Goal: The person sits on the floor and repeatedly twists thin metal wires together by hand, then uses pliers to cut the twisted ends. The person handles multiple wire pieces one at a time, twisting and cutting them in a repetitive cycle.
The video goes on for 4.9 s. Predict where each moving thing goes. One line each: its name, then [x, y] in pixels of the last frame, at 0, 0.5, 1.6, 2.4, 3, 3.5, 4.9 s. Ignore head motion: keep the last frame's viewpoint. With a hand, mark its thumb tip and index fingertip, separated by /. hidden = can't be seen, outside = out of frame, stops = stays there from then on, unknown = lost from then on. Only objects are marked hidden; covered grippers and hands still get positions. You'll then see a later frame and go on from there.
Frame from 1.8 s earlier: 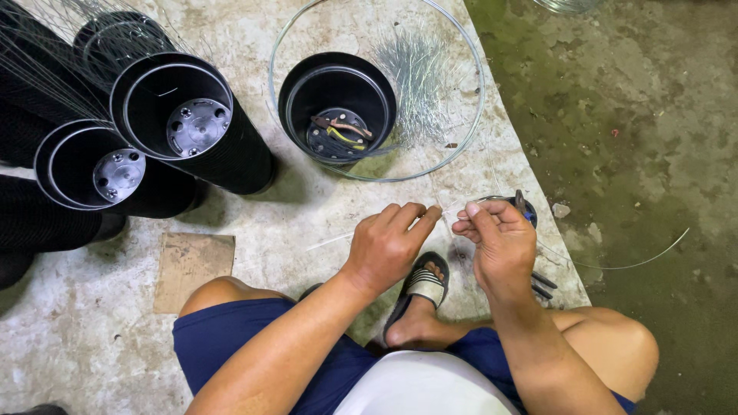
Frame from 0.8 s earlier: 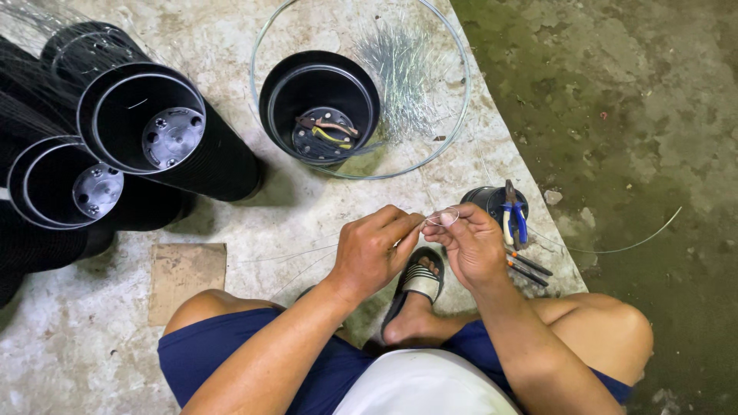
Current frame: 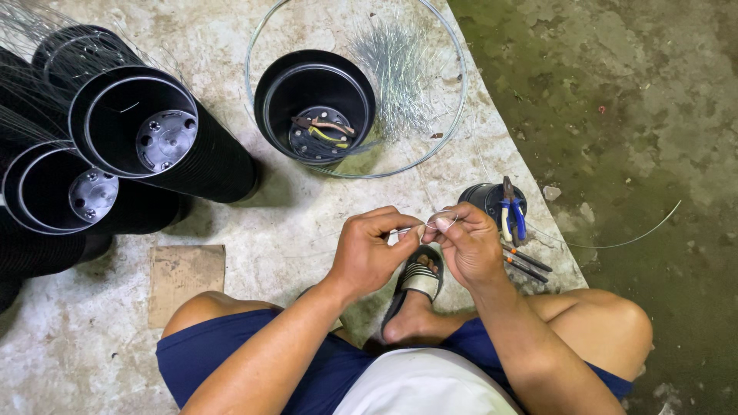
bunch of thin metal wires: [415, 228] [416, 226] [433, 245] [419, 231] [419, 248] [421, 236] [415, 251]
left hand: [418, 234]/[423, 226] [415, 225]/[417, 223] [426, 254]/[430, 248] [413, 230]/[415, 221] [425, 255]/[426, 251] [419, 242]/[422, 232] [419, 257]/[418, 252]
right hand: [444, 224]/[445, 222] [425, 235]/[428, 230] [440, 234]/[436, 237] [425, 237]/[429, 231] [439, 237]/[437, 239] [436, 243]/[429, 246] [430, 245]/[427, 247]

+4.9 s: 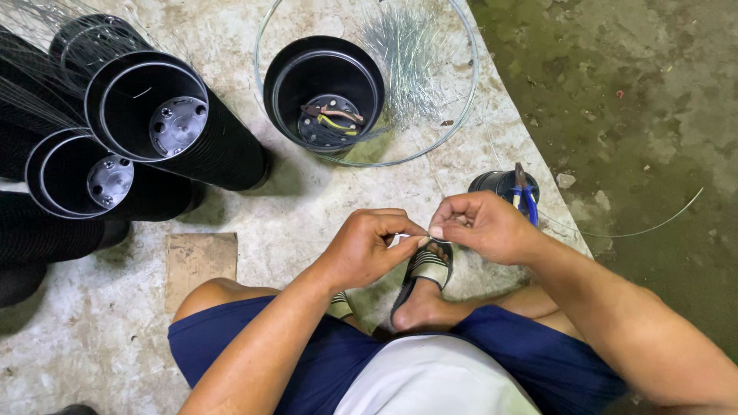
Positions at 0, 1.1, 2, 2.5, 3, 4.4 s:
bunch of thin metal wires: [421, 236] [431, 242] [440, 249] [428, 244] [428, 245] [450, 253]
left hand: [424, 242]/[424, 237] [425, 248]/[432, 240] [428, 267]/[434, 251] [432, 248]/[433, 246] [433, 250]/[433, 247] [445, 265]/[439, 261]
right hand: [437, 231]/[434, 233] [462, 249]/[457, 226] [450, 263]/[451, 259] [443, 258]/[453, 241] [448, 253]/[453, 241] [460, 263]/[464, 256]

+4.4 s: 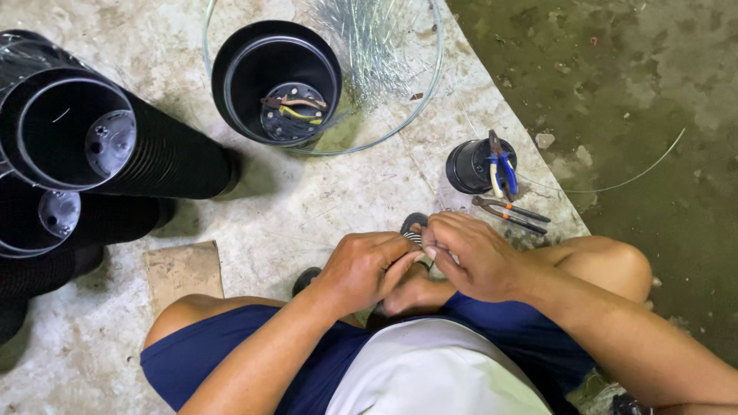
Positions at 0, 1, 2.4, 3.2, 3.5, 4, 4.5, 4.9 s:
bunch of thin metal wires: [420, 246] [453, 216] [442, 188] [424, 183] [421, 179] [403, 179] [404, 188] [400, 186]
blue and white handled pliers: [499, 163] [499, 163] [499, 163] [507, 160] [506, 163] [470, 192] [417, 230] [414, 233]
left hand: [415, 260]/[408, 256] [385, 208]/[378, 182] [413, 250]/[406, 235] [398, 221]/[398, 215] [385, 217]/[384, 209] [374, 217]/[372, 209] [375, 223]/[373, 217] [375, 222]/[374, 219]
right hand: [432, 255]/[434, 247] [447, 222]/[444, 220] [437, 210]/[441, 203] [491, 176]/[519, 157] [499, 192]/[524, 170] [467, 210]/[468, 214] [420, 254]/[414, 251] [415, 256]/[407, 246]

